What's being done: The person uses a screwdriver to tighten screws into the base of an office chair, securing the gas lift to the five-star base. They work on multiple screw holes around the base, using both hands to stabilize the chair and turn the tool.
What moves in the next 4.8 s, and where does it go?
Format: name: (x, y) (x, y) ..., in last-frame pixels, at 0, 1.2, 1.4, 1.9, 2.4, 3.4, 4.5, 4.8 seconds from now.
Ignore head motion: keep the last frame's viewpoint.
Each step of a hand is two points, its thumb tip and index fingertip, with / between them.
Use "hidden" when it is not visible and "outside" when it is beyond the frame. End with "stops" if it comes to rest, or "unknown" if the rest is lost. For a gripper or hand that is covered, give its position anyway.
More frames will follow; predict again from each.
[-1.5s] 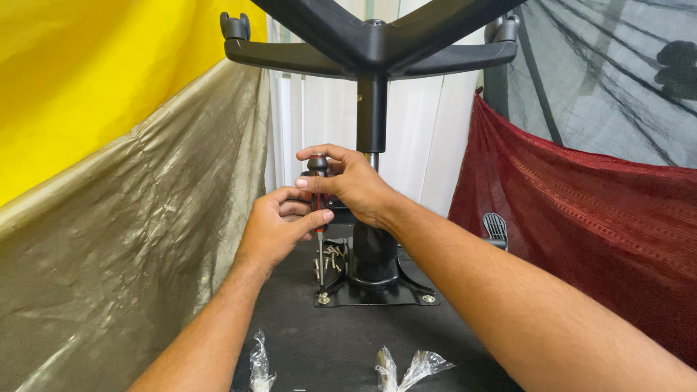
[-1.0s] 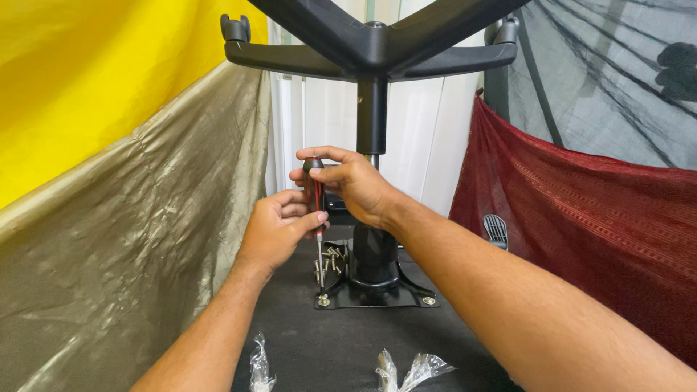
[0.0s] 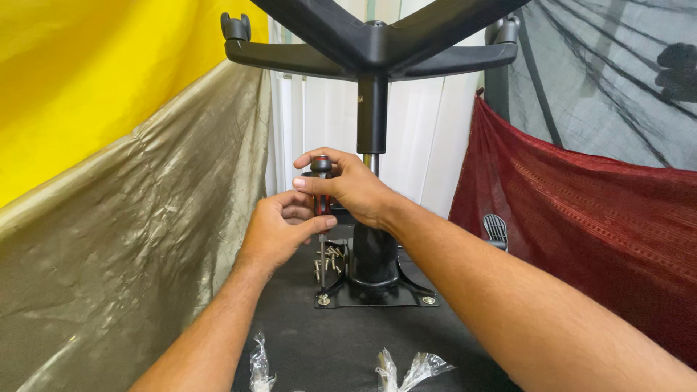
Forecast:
left hand: (332, 222)/(320, 211) (335, 226)/(325, 212) (330, 219)/(329, 206) (318, 222)/(327, 207) (334, 219)/(326, 207) (330, 219)/(333, 210) (317, 216)/(323, 201) (325, 217)/(323, 205)
right hand: (299, 182)/(297, 168) (300, 183)/(297, 161) (310, 175)/(296, 159) (313, 183)/(292, 153) (299, 190)/(297, 166) (305, 188)/(296, 158) (317, 177)/(299, 155) (306, 182)/(300, 157)

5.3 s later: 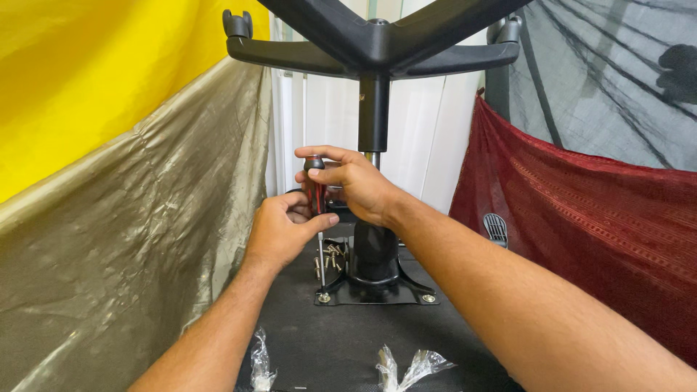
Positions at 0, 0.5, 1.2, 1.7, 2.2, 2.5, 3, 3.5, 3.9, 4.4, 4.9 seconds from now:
left hand: (335, 222)/(319, 214) (329, 215)/(336, 194) (337, 222)/(322, 208) (319, 224)/(328, 198) (335, 221)/(325, 199) (333, 222)/(322, 204) (313, 218)/(306, 193) (337, 223)/(321, 202) (329, 219)/(324, 202) (318, 217)/(325, 201) (337, 225)/(322, 213)
right hand: (312, 174)/(297, 156) (327, 175)/(299, 150) (298, 179)/(298, 164) (317, 178)/(295, 155) (304, 186)/(300, 162) (306, 179)/(299, 161) (320, 181)/(302, 155) (305, 186)/(305, 162) (309, 178)/(303, 161) (313, 178)/(297, 153) (309, 183)/(316, 162)

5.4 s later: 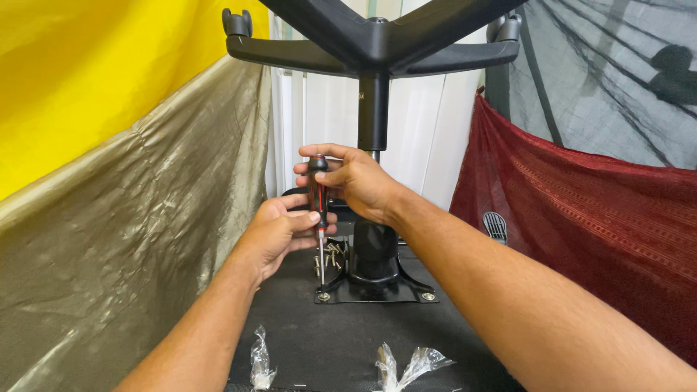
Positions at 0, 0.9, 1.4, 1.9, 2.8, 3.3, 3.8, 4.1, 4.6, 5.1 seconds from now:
left hand: (317, 215)/(326, 201) (317, 215)/(316, 193) (325, 213)/(323, 197) (329, 219)/(323, 204) (332, 219)/(328, 204) (326, 217)/(327, 205) (326, 221)/(322, 194) (331, 219)/(314, 198) (332, 219)/(326, 224) (323, 220)/(328, 218)
right hand: (317, 176)/(300, 152) (317, 178)/(299, 154) (307, 182)/(299, 153) (304, 174)/(298, 162) (302, 189)/(305, 164) (303, 182)/(297, 160) (311, 182)/(292, 157) (298, 190)/(296, 163) (313, 180)/(299, 161) (311, 182)/(296, 154)

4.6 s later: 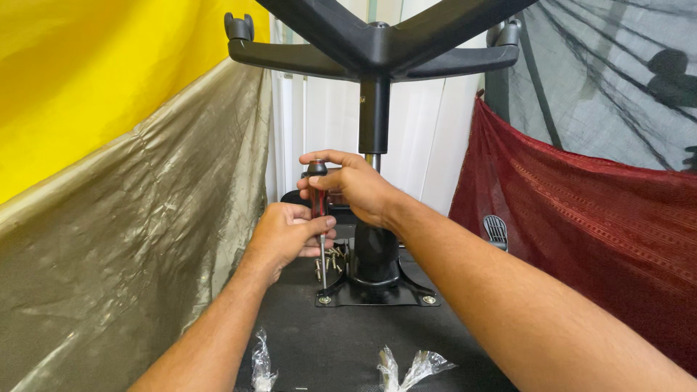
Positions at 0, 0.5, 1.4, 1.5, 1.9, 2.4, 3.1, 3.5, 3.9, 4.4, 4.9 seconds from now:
left hand: (332, 221)/(327, 226) (324, 222)/(328, 219) (325, 221)/(333, 215) (323, 220)/(333, 217) (337, 227)/(329, 219) (334, 230)/(328, 227) (320, 229)/(324, 232) (327, 239)/(327, 241) (328, 235)/(330, 242) stops
right hand: (314, 181)/(299, 162) (312, 184)/(297, 156) (308, 183)/(297, 159) (307, 184)/(299, 162) (303, 190)/(307, 166) (312, 182)/(302, 164) (308, 192)/(296, 163) (308, 192)/(310, 166) (312, 188)/(302, 158) (317, 195)/(306, 164) (315, 197)/(303, 168)

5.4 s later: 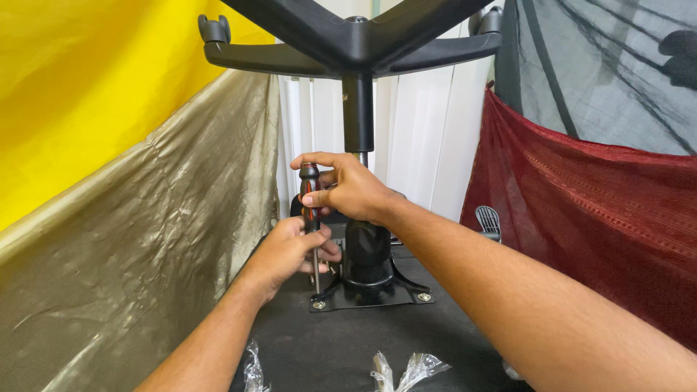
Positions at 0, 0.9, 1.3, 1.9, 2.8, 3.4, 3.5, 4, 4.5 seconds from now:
left hand: (327, 226)/(328, 235) (327, 225)/(323, 213) (341, 220)/(323, 224) (333, 228)/(308, 225) (333, 226)/(315, 216) (328, 226)/(302, 224) (332, 222)/(314, 220) (338, 199)/(328, 202) (340, 224)/(314, 220)

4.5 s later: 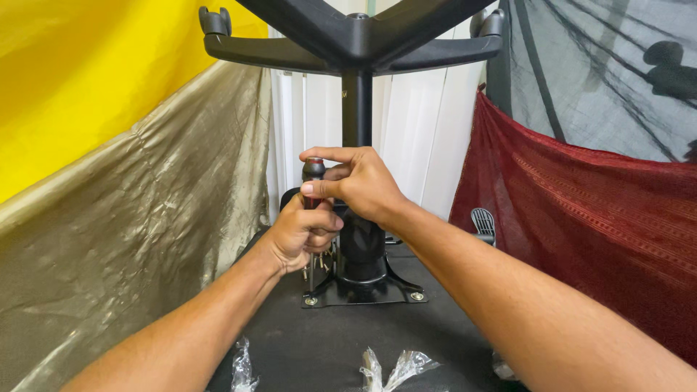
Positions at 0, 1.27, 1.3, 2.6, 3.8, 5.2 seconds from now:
red and black screwdriver: (313, 209) (426, 201) (426, 201) (421, 209) (440, 209) (501, 215)
left hand: (340, 220)/(313, 216) (340, 199)/(355, 220) (341, 199)/(360, 219) (377, 255)/(372, 223) (300, 254)/(312, 248) (306, 263)/(298, 255)
right hand: (311, 191)/(303, 163) (446, 136)/(421, 167) (448, 135)/(422, 166) (417, 142)/(423, 163) (441, 175)/(435, 159) (487, 189)/(497, 155)

